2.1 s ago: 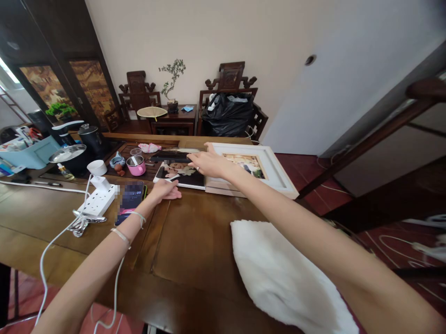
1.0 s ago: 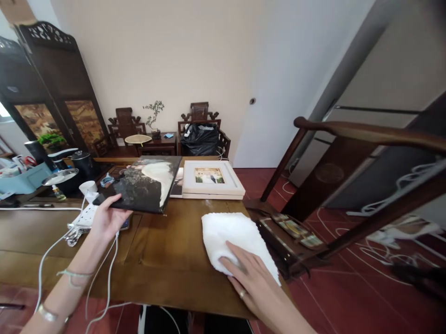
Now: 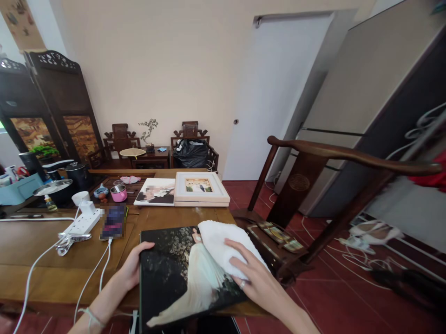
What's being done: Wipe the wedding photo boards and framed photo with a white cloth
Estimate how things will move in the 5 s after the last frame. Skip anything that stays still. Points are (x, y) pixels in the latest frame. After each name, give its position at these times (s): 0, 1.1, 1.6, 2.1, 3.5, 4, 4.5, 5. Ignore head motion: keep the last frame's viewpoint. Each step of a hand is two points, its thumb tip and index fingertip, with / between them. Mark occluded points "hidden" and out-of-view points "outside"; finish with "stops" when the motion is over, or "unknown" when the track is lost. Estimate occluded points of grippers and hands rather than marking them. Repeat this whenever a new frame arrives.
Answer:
white cloth: (229, 249) (218, 226) (218, 231) (228, 260) (213, 220) (229, 264) (212, 218) (229, 264)
right hand: (244, 274)/(229, 270) (228, 248)/(208, 237) (230, 253)/(210, 243) (247, 295)/(223, 284) (219, 234)/(205, 222) (248, 300)/(224, 286) (218, 232)/(205, 223) (247, 302)/(226, 291)

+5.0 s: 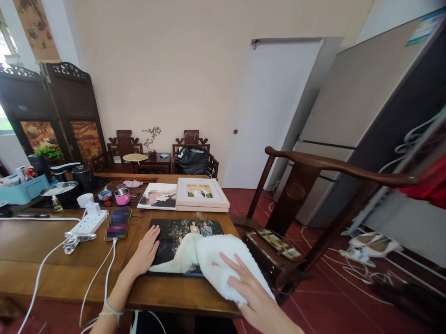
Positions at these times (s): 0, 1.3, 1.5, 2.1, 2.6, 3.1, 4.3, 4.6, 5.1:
white cloth: (229, 266) (213, 224) (215, 230) (212, 241) (205, 252) (197, 227) (186, 247) (193, 248) (178, 252)
left hand: (158, 241)/(161, 230) (156, 240)/(161, 229) (155, 240)/(161, 229) (157, 241)/(162, 229) (157, 241)/(162, 230) (157, 242)/(161, 230) (157, 241)/(160, 229) (156, 242)/(161, 230) (152, 234)/(156, 222)
right hand: (246, 302)/(226, 292) (216, 239)/(205, 230) (219, 245)/(206, 235) (223, 265)/(206, 255) (214, 281)/(193, 269) (190, 242)/(183, 237) (181, 272)/(170, 265) (193, 270)/(181, 262) (173, 279)/(162, 273)

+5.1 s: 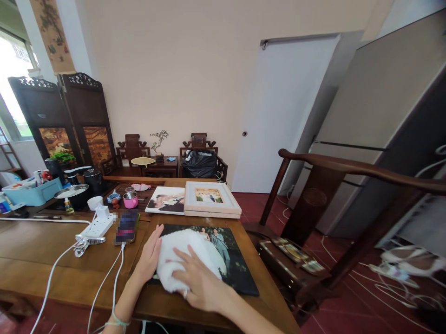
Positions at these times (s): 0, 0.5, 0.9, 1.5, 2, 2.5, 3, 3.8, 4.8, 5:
white cloth: (188, 260) (199, 230) (185, 226) (240, 278) (222, 226) (244, 285) (222, 226) (216, 234) (205, 227) (208, 242)
left hand: (161, 239)/(164, 226) (168, 247)/(173, 236) stops
right hand: (183, 290)/(171, 282) (188, 236)/(185, 231) (177, 230)/(175, 224) (242, 305)/(231, 295) (218, 234)/(217, 226) (252, 318)/(239, 305) (219, 235)/(217, 227) (211, 243)/(206, 241) (200, 238)/(193, 234) (201, 255)/(193, 248)

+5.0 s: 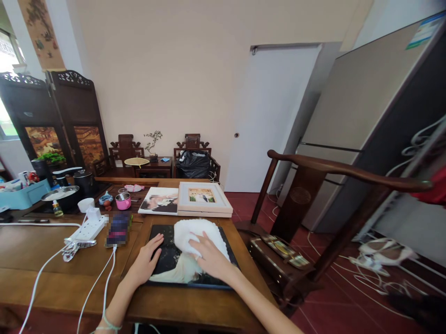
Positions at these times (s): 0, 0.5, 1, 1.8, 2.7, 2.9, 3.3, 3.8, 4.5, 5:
white cloth: (200, 241) (194, 247) (191, 249) (183, 242) (168, 224) (173, 226) (216, 229) (220, 249) (214, 228) (224, 273)
left hand: (161, 249)/(166, 239) (160, 249)/(166, 239) (160, 249)/(166, 239) (157, 243)/(160, 229) (161, 250)/(167, 239) stops
right hand: (193, 254)/(186, 248) (192, 266)/(181, 260) (182, 268)/(176, 264) (171, 258)/(166, 251) (158, 226)/(158, 220) (165, 228)/(163, 223) (208, 225)/(206, 220) (217, 262)/(213, 253) (208, 226)/(207, 220) (224, 301)/(217, 295)

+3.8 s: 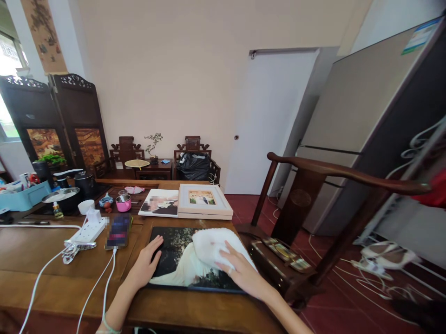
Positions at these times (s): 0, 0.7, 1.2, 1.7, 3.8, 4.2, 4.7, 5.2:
white cloth: (221, 252) (215, 230) (225, 277) (208, 233) (191, 233) (192, 278) (198, 236) (191, 271)
right hand: (218, 265)/(214, 256) (209, 228)/(208, 223) (226, 305)/(219, 299) (200, 238)/(196, 232) (181, 242)/(175, 239) (188, 316)/(175, 306) (185, 243)/(180, 236) (191, 303)/(182, 296)

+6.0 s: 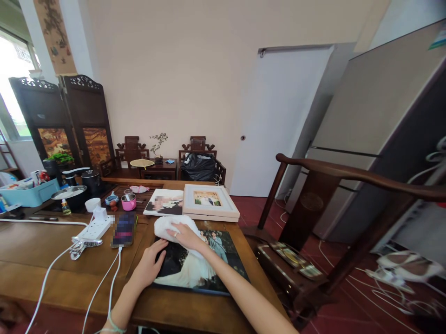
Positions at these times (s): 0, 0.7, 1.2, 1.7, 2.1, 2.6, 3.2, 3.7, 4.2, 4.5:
white cloth: (178, 230) (225, 243) (224, 255) (223, 241) (229, 279) (218, 232) (230, 281) (222, 235) (233, 285) (221, 253)
right hand: (167, 231)/(166, 227) (219, 251)/(217, 244) (226, 267)/(221, 257) (217, 248)/(216, 241) (233, 308)/(222, 300) (211, 233)/(209, 226) (233, 308)/(225, 307) (215, 238)/(214, 231) (234, 315)/(226, 310) (218, 266)/(213, 256)

